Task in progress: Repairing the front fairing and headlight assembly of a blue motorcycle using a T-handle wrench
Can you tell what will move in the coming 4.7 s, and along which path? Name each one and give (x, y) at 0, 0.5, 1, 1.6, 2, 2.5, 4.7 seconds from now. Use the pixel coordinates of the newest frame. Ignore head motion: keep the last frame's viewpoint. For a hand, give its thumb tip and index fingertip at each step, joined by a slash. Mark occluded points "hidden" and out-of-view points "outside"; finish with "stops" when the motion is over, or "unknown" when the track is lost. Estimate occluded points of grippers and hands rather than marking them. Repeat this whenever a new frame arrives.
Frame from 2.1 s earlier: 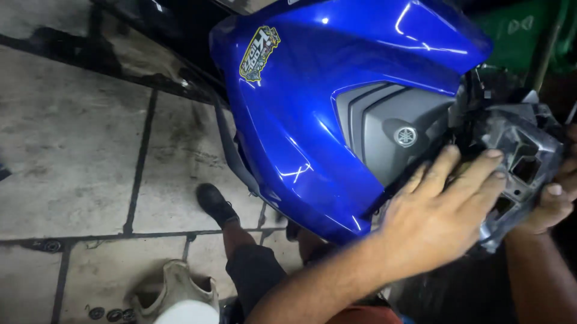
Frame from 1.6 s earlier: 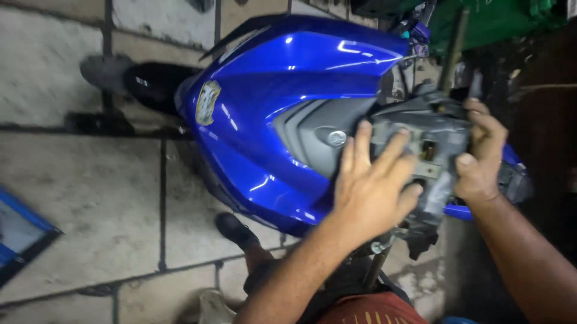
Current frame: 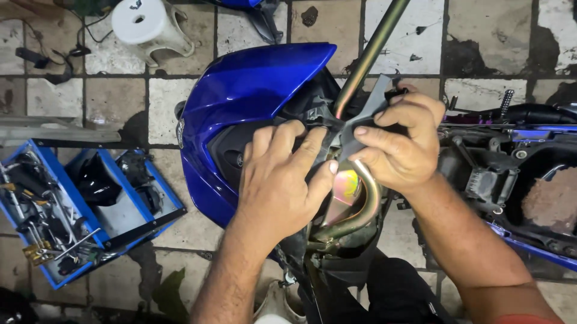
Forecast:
gray plastic front handlebar cover: (308, 144) (314, 129) (326, 125) (331, 181) (338, 168) (343, 139) (225, 212)
black plastic rear handlebar cover: (374, 184) (379, 184) (401, 173) (374, 182) (374, 175) (372, 167) (346, 182)
gold metal handlebar: (343, 157) (343, 157) (343, 157) (348, 167) (352, 163) (355, 164) (338, 195)
left hand: (333, 170)/(322, 134) (357, 166)/(330, 127) (361, 151)/(333, 128) (368, 148)/(341, 126) (370, 144)/(344, 125) (364, 149)/(336, 125) (220, 194)/(187, 168)
right hand: (352, 159)/(358, 132) (352, 150)/(359, 129) (381, 147)/(406, 105) (391, 196)/(372, 173) (396, 199)/(373, 173) (382, 160)/(383, 134) (381, 233)/(376, 202)

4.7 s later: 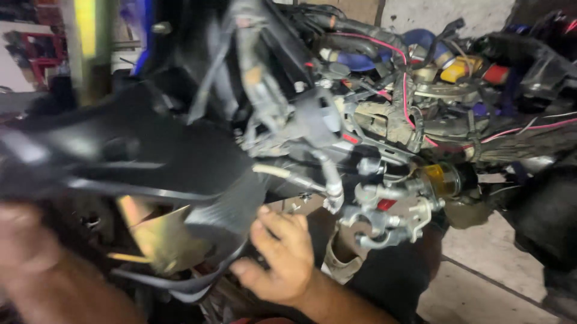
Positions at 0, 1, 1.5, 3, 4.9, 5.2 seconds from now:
gray plastic front handlebar cover: (54, 193) (14, 227) outside (35, 135) hidden (136, 173)
black plastic rear handlebar cover: (212, 189) (243, 187) (257, 190) (281, 181) (142, 239) (85, 236)
gold metal handlebar: (135, 216) (101, 198) (100, 203) (150, 213) (99, 220) (68, 235)
left hand: (10, 185)/(9, 150) outside/(12, 152) outside (18, 196)/(62, 136) unknown
right hand: (235, 271)/(255, 227) (174, 312)/(188, 266) (198, 286)/(173, 269) (173, 303)/(163, 293) (190, 294)/(156, 281) (180, 305)/(147, 277)

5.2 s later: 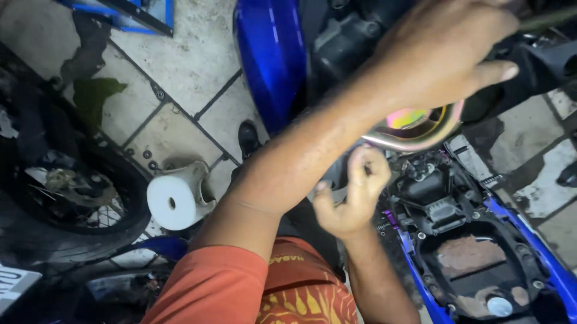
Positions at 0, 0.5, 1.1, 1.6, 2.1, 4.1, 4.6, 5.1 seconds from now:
gray plastic front handlebar cover: (356, 50) (360, 47) (366, 44) (359, 47) (363, 45) (374, 76) stops
black plastic rear handlebar cover: (469, 112) (453, 133) (461, 119) (436, 146) (436, 144) hidden hidden hidden
left hand: (511, 70)/(499, 44) (512, 74)/(504, 43) (508, 69)/(512, 33) (508, 72)/(512, 37) (508, 69)/(521, 36) (255, 20)/outside outside outside
right hand: (323, 183)/(357, 150) (352, 162)/(366, 143) (350, 167)/(460, 106) (346, 153)/(354, 153) (344, 149)/(358, 139) unknown

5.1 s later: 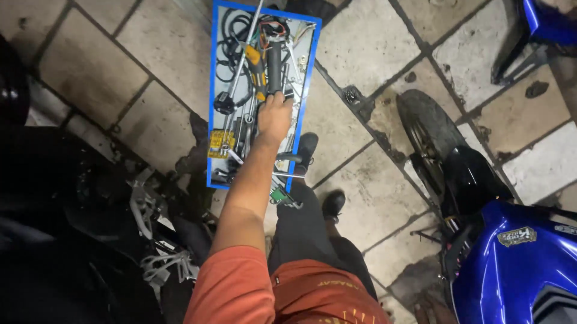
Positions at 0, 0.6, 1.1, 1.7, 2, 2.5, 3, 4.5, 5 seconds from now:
left hand: (288, 110)/(292, 105) (298, 81)/(299, 76) (297, 85)/(298, 81) (284, 145)/(275, 153) (282, 149)/(274, 151) (374, 186)/(378, 176) (520, 303)/(518, 283) outside outside
right hand: (421, 301)/(418, 294) (416, 298)/(423, 284) (407, 293)/(415, 282) (408, 283)/(416, 271) (410, 280)/(416, 266) (457, 308)/(468, 296) outside outside outside

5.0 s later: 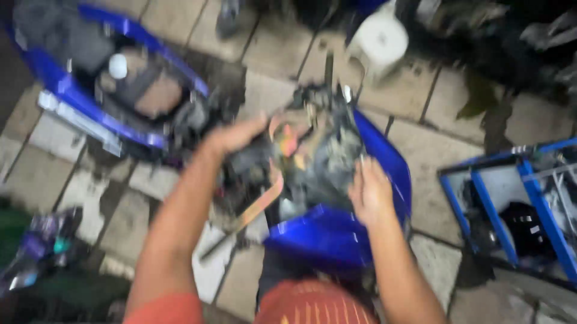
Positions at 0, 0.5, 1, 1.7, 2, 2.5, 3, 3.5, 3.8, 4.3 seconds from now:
gray plastic front handlebar cover: (334, 153) (334, 153) (334, 153) (337, 137) (339, 137) (341, 138) (339, 142) (333, 142) (330, 142) (321, 146)
black plastic rear handlebar cover: (266, 140) (276, 127) (274, 129) (274, 128) (270, 128) (271, 125) (267, 131) (254, 147) stops
gold metal handlebar: (288, 148) (308, 128) (305, 124) (297, 126) stops
small silver screw: (364, 158) (373, 154) (361, 142) (363, 142) (363, 139) (363, 143) (362, 144) (360, 139) (356, 140) (352, 139)
left hand: (277, 114)/(267, 129) (268, 134)/(270, 117) (266, 134)/(269, 117) (267, 138)/(267, 116) (284, 178)/(285, 144) (281, 172)/(282, 145) (279, 175)/(284, 147) (264, 169)/(272, 145) (270, 169)/(277, 144) (276, 170)/(272, 145)
right hand: (368, 155)/(360, 160) (380, 161)/(368, 161) (367, 143)/(355, 148) (370, 144)/(359, 149) (371, 143)/(359, 149) (372, 145)/(361, 152) (371, 147)/(361, 152) (367, 143)/(359, 148) (362, 144)/(355, 148) (352, 143)/(353, 144)

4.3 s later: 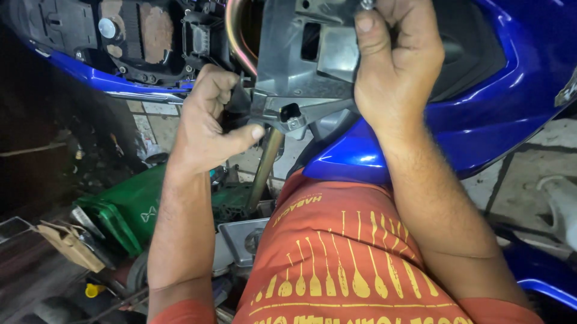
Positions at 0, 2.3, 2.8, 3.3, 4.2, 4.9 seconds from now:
gray plastic front handlebar cover: (316, 50) hidden (303, 47) (310, 37) (324, 17) (324, 17)
black plastic rear handlebar cover: (234, 99) (240, 88) (237, 90) (239, 93) (239, 89) (235, 87)
small silver screw: (367, 4) hidden hidden hidden (265, 112) (265, 103)
left hand: (260, 129)/(241, 91) (274, 117)/(262, 87) (274, 119)/(252, 89) (269, 115)/(262, 95) (271, 117)/(267, 86) (267, 117)/(269, 88)

